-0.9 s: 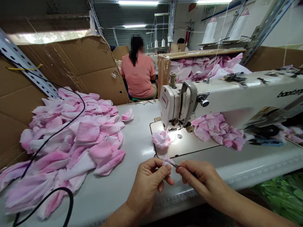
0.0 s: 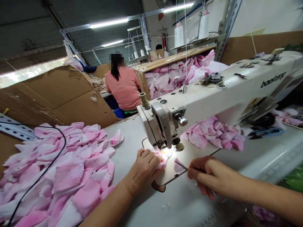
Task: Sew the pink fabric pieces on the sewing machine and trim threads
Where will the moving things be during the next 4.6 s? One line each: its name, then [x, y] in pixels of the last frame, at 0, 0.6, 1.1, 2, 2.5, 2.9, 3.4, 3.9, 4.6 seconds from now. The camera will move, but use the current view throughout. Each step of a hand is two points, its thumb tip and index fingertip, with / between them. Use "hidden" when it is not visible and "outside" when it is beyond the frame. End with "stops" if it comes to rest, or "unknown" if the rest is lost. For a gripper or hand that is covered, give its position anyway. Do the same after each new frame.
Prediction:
metal tweezers: [187, 169] [203, 176] [197, 172] [188, 183] [178, 173] [181, 163] [179, 162] [178, 161] [175, 161]
small pale pink fabric scrap: [178, 166] [176, 159] [173, 160] [168, 162] hidden hidden hidden hidden hidden
pink fabric flower: [160, 158] [161, 155] [163, 154] [161, 156] [162, 155] [165, 157] stops
left hand: [161, 166]/[160, 166] [162, 172]/[168, 162] [164, 166]/[168, 168] [166, 168]/[167, 174] [167, 166]/[171, 167] [165, 165]/[170, 162] [166, 166]/[170, 162] [166, 165]/[170, 161] [164, 168]/[170, 167]
right hand: [187, 174]/[195, 183] [184, 167]/[188, 173] [181, 163]/[181, 168] [174, 168]/[179, 176] [179, 168]/[184, 181] [190, 165]/[191, 168] [188, 162]/[189, 165] unknown

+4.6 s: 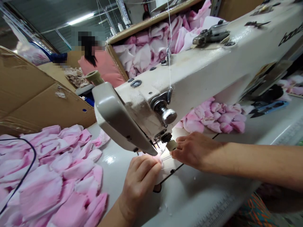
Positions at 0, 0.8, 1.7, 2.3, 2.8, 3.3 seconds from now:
metal tweezers: [169, 157] [169, 159] [168, 160] [164, 153] [163, 152] hidden
left hand: [156, 170]/[163, 167] [156, 169]/[162, 165] [156, 166]/[160, 163] [153, 164]/[158, 162] [154, 165]/[160, 164] [154, 163]/[158, 165]
right hand: [179, 156]/[179, 159] [179, 157]/[182, 161] [179, 162]/[181, 165] [176, 146]/[181, 151] [176, 145]/[182, 150] [176, 144]/[179, 148]

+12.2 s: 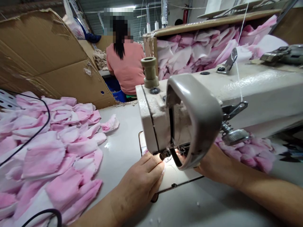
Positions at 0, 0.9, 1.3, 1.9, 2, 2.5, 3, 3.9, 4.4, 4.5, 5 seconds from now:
pink fabric flower: [145, 152] [145, 150] [145, 149] [145, 147] [145, 147] [144, 147] [146, 148] [134, 133] [136, 107] stops
pink fabric rosette: [110, 124] [110, 124] [110, 124] [110, 124] [110, 124] [110, 124] [110, 124] [110, 124] [110, 124] [110, 124] [117, 115]
left hand: [162, 173]/[170, 171] [161, 171]/[165, 168] [157, 173]/[164, 171] [154, 180]/[164, 168] [152, 181]/[164, 166] [157, 167]/[166, 161] [158, 167]/[164, 164] [117, 139]/[116, 135] [129, 143]/[124, 133] [132, 141]/[126, 130] [132, 123]/[125, 115]
right hand: [182, 153]/[185, 160] [184, 156]/[189, 164] [184, 154]/[191, 161] [184, 153]/[188, 160] [185, 153]/[188, 160] [183, 152]/[187, 159] [188, 153]/[186, 157] [178, 174]/[178, 177] [176, 175]/[172, 173] [176, 173]/[173, 171] [172, 173]/[173, 168]

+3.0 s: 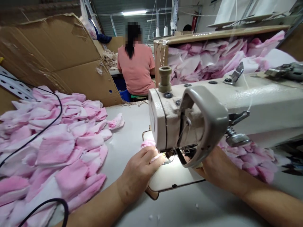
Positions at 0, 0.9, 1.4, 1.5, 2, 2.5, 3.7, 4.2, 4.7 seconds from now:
metal tweezers: hidden [173, 172] [169, 172] [170, 172] [168, 170] [170, 164] [222, 130] [220, 127] [231, 184]
pink fabric flower: [149, 147] [137, 133] [142, 109] stops
pink fabric rosette: [116, 122] [116, 122] [116, 122] [116, 122] [123, 114] [129, 104] [126, 107] stops
pink and white fabric petal: hidden hidden hidden hidden hidden hidden hidden [230, 135] [196, 169]
left hand: [160, 166]/[166, 163] [123, 136]/[122, 132] [134, 141]/[129, 131] [137, 139]/[132, 128] [137, 122]/[131, 114] [145, 114]/[140, 106] [148, 129]/[147, 119] [152, 129]/[148, 120] unknown
right hand: [190, 155]/[188, 159] [180, 174]/[179, 177] [177, 175]/[173, 173] [178, 173]/[174, 171] [173, 173]/[174, 168] [173, 168]/[175, 164] [220, 134]/[223, 125] [221, 130]/[219, 123] [216, 184]/[205, 174]

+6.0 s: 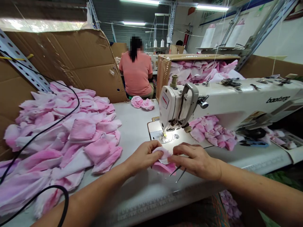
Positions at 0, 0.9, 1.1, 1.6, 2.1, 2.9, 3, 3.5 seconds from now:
metal tweezers: [180, 172] [176, 168] [180, 161] [179, 165] [174, 171] [171, 174] [171, 174] [169, 176]
pink and white fabric petal: [164, 161] [164, 155] [165, 154] [164, 151] [164, 158] [162, 159] stops
left hand: [164, 154]/[164, 155] [158, 160]/[163, 161] [159, 159]/[163, 161] [160, 158]/[169, 158] [162, 168]/[163, 166] [129, 142]/[129, 135] [105, 135]/[104, 130] [69, 128]/[73, 127]
right hand: [178, 162]/[169, 160] [174, 158]/[167, 158] [178, 154]/[169, 151] [176, 160]/[168, 156] [175, 164]/[164, 160] unknown

